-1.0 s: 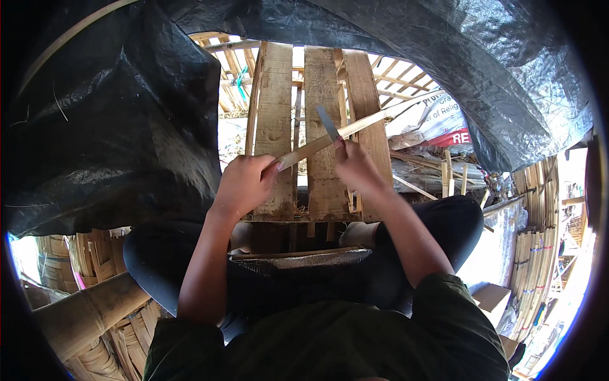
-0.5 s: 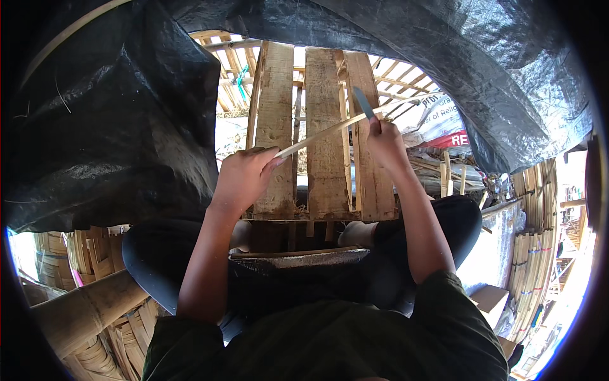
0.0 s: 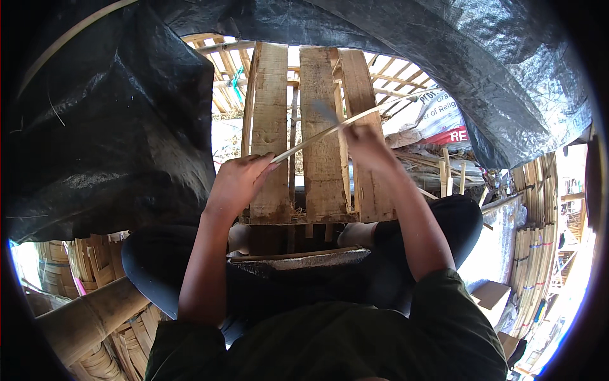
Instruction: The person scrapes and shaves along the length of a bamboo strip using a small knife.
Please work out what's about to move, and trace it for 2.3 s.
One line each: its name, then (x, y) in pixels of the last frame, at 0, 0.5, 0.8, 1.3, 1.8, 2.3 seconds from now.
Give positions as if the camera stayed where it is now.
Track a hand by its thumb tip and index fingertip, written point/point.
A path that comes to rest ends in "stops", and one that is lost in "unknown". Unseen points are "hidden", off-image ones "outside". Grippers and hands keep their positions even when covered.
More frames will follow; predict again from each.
small knife: (336, 122) (348, 114) (336, 119) (354, 111) (320, 124) (336, 122)
right hand: (346, 125)/(349, 144) (354, 120)/(357, 136) (347, 124)/(350, 142) (353, 120)/(354, 138) (334, 125)/(336, 142) (334, 128)/(332, 134)

